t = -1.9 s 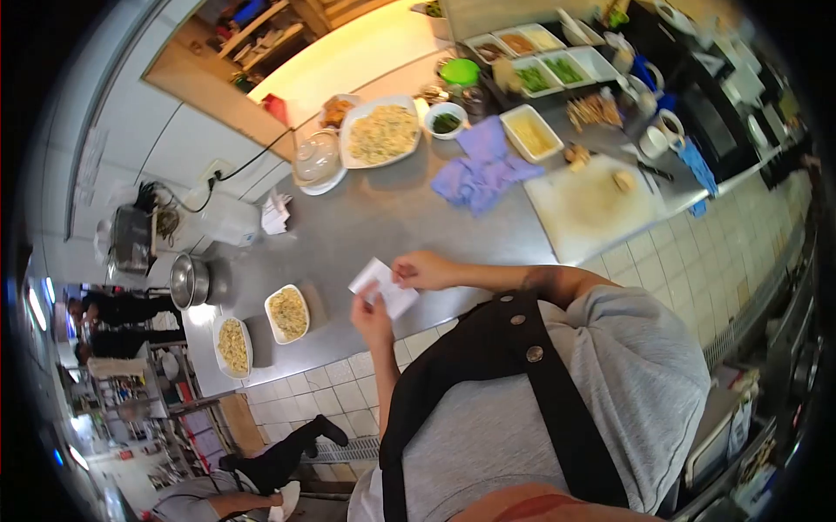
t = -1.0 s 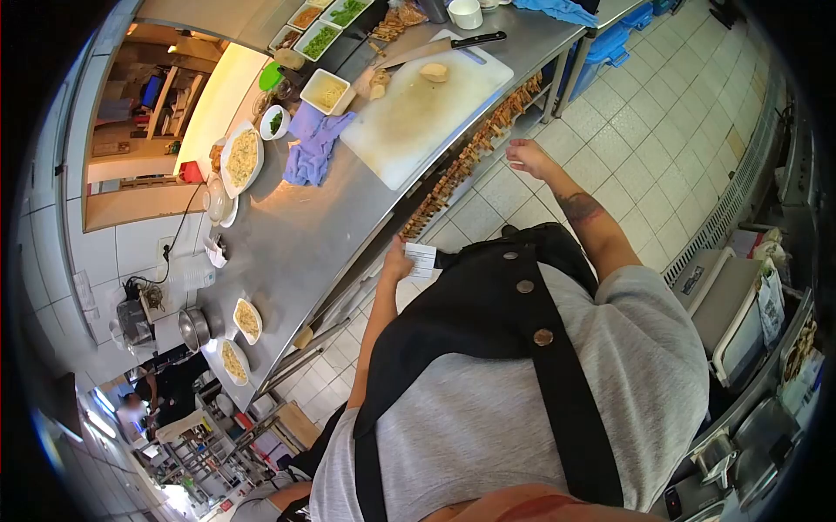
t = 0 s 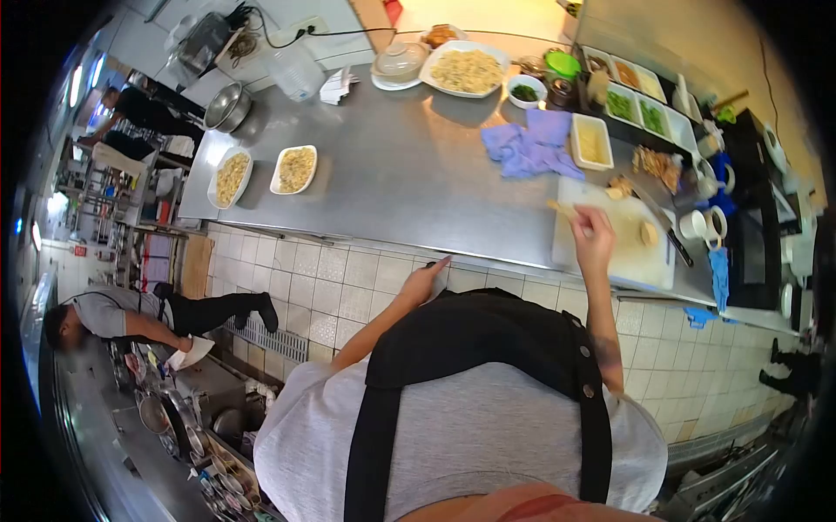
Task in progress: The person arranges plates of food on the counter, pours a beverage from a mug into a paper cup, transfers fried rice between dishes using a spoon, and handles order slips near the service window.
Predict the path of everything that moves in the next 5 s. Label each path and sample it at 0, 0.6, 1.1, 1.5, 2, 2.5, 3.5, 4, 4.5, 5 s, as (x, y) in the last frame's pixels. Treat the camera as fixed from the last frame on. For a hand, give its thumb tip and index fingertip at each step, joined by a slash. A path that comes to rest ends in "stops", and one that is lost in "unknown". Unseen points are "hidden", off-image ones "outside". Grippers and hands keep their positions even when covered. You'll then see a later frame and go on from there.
white paper order slip: (438, 279) (313, 107) (343, 88) stops
small wooden clothespin: (560, 209) (472, 78) hidden hidden hidden hidden hidden hidden hidden hidden
left hand: (429, 283)/(444, 261) (307, 114)/(305, 103) (335, 89)/(327, 80) (394, 109)/(368, 95) (520, 209)/(510, 191) (527, 206)/(518, 192) (525, 205)/(515, 194) (525, 205)/(514, 193) (524, 205)/(514, 193) (546, 201)/(539, 183)
right hand: (576, 218)/(581, 210) (476, 94)/(477, 83) (546, 195)/(554, 186) (689, 236)/(699, 232) (721, 218)/(721, 214) (736, 218)/(736, 217) stops

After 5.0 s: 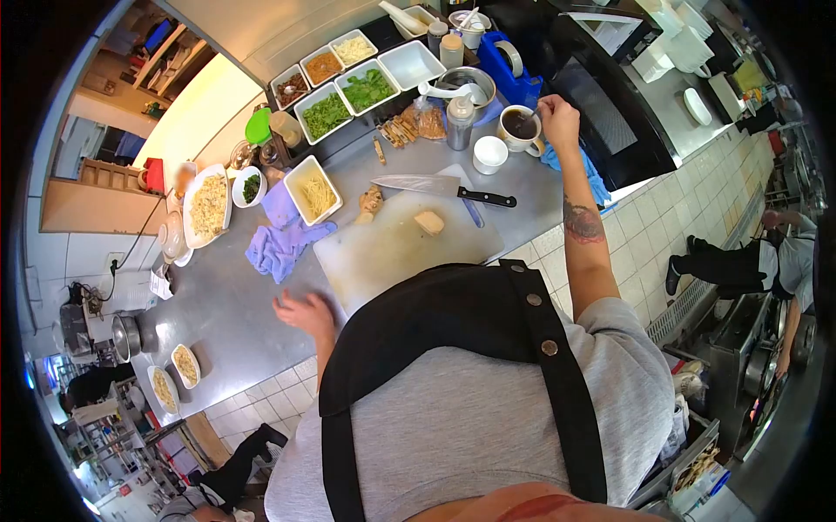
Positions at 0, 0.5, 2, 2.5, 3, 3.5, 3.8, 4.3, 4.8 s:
white mug with yellow handle: (520, 128) (520, 128) (520, 128) (519, 127) (519, 126) (526, 132) (528, 139) (526, 150) (525, 153)
metal stirring spoon: (530, 117) (535, 124) (528, 120) (529, 130) hidden hidden hidden (536, 155) hidden
left hand: (306, 293)/(287, 287) (469, 181)/(464, 148) (513, 415)/(510, 449) (474, 174)/(471, 151) (495, 171)/(481, 131) (496, 167)/(479, 128) (498, 164)/(481, 124) (495, 171)/(483, 135) (492, 176)/(475, 139)
right hand: (540, 105)/(542, 104) (546, 115)/(548, 114) (540, 113)/(543, 113) (541, 125)/(551, 129) (539, 128)/(542, 133) (549, 130)/(550, 134) (549, 136)/(552, 140) (549, 148)/(550, 155) (548, 154)/(552, 158)

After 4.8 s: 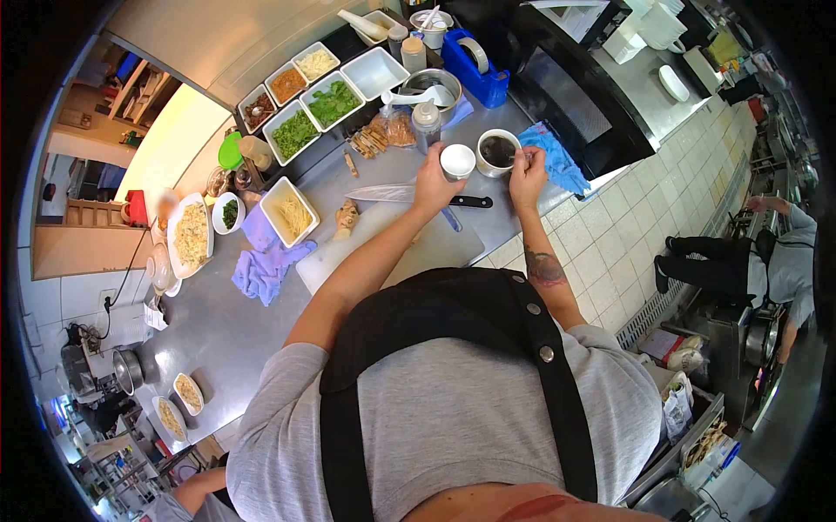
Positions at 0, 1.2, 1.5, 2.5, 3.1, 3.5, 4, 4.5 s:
white mug with yellow handle: (496, 151) (496, 140) (490, 139) (486, 135) (490, 136) (481, 121) stops
white paper cup: (457, 162) (462, 158) (460, 159) (454, 159) (452, 158) (443, 163) (437, 167) (428, 170)
metal stirring spoon: hidden hidden hidden (502, 137) (502, 137) (492, 121) hidden hidden
blue cleaning cloth: (556, 158) (556, 158) (556, 158) (556, 158) (556, 158) (556, 158) (557, 159) (484, 163)
left hand: (464, 179)/(444, 143) (473, 172)/(451, 134) (474, 174)/(449, 135) (470, 171)/(441, 138) (466, 171)/(437, 141) (455, 176)/(422, 143) (448, 180)/(413, 148) (441, 182)/(406, 151)
right hand: (520, 150)/(524, 154) (514, 136)/(531, 143) (507, 137)/(525, 141) (507, 130)/(517, 142) (510, 129)/(522, 140) (501, 115)/(510, 126) (533, 139)/(541, 132) (463, 160)/(466, 150)

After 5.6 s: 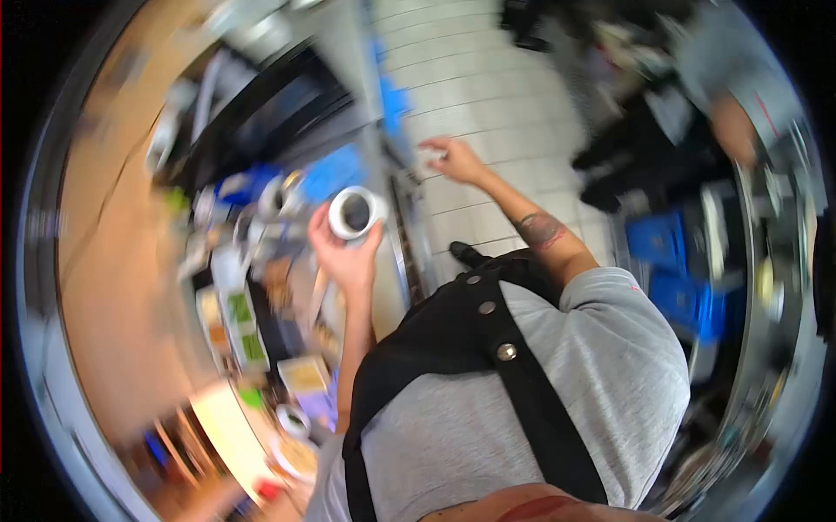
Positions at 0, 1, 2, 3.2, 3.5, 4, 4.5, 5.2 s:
white paper cup: (355, 213) (724, 294) (768, 251) hidden hidden hidden hidden hidden
large white plate of fried rice: outside outside outside outside outside outside outside (402, 496)
left hand: (378, 222)/(328, 206) (716, 309)/(731, 279) (764, 263)/(769, 233) (488, 521)/(488, 519) outside outside outside outside
right hand: (426, 166)/(421, 150) (724, 328)/(721, 335) (585, 362)/(577, 363) (430, 449)/(423, 447) (415, 450)/(419, 444) (409, 450)/(417, 445) (403, 450)/(407, 443) (376, 474)/(382, 469)

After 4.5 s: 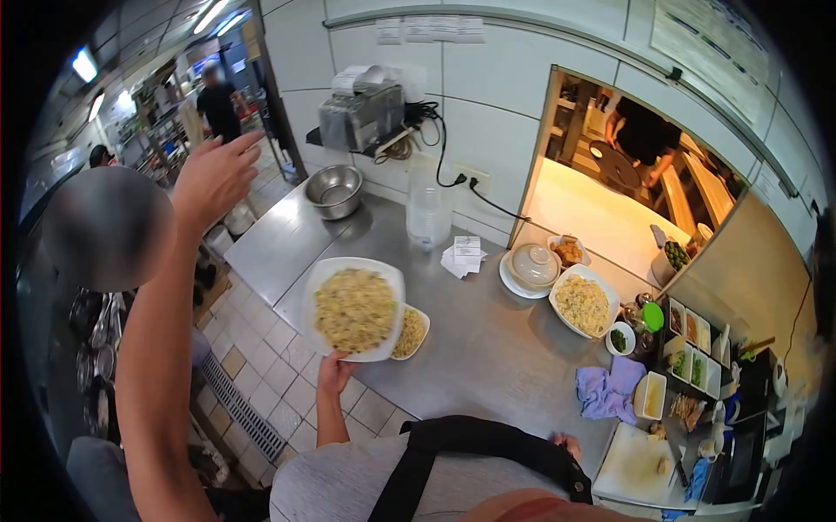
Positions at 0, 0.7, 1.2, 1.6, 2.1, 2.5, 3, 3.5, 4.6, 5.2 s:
large white plate of fried rice: (354, 309) (513, 390) (512, 381) (513, 382) (552, 398) (561, 396) stops
small white square dish of fried rice: (410, 331) (410, 331) (410, 331) (410, 331) (397, 329) (409, 357) (448, 402) (465, 393) (477, 389) (516, 389)
white plastic rice spoon: hidden hidden hidden hidden hidden hidden hidden (741, 380) (577, 410) (591, 405)
left hand: (328, 336)/(335, 326) (469, 373)/(477, 377) (482, 340)/(494, 348) (456, 340)/(463, 342) (396, 348)/(404, 348) (410, 373)/(417, 369) (449, 419)/(449, 411) (463, 415)/(463, 406) (471, 416)/(461, 407) (506, 419)/(495, 404)
right hand: (558, 435)/(559, 442) (561, 394)/(552, 395) (553, 390)/(549, 391) (557, 391)/(554, 388) (591, 402)/(594, 398) (727, 422)/(725, 423) (714, 394)/(716, 396) (741, 393)/(741, 397) (588, 414)/(588, 412) (606, 412)/(602, 412)

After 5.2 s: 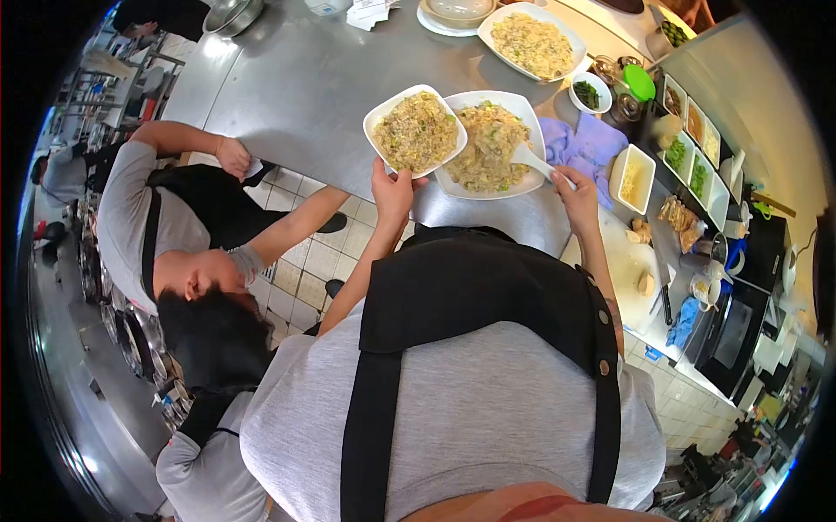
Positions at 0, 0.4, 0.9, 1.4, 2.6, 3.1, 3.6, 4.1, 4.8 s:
small white square dish of fried rice: (414, 130) (474, 132) (468, 137) (401, 140) (485, 144) (483, 146) (481, 144) (427, 124) (367, 137)
white plastic rice spoon: (532, 159) (523, 149) (513, 147) (530, 151) (501, 140) (479, 150) (517, 127) (498, 143) (505, 155)
left hand: (408, 171)/(396, 153) (458, 166)/(450, 149) (448, 168)/(440, 152) (389, 181)/(380, 163) (459, 172)/(454, 148) (454, 173)/(450, 148) (449, 170)/(445, 146) (413, 164)/(405, 147) (357, 171)/(366, 162)
right hand: (553, 173)/(550, 174) (532, 174)/(539, 164) (534, 179)/(537, 168) (546, 182)/(543, 179) (527, 193)/(526, 181) (535, 183)/(528, 172) (566, 164)/(562, 149) (514, 178)/(518, 174) (538, 185)/(539, 175)

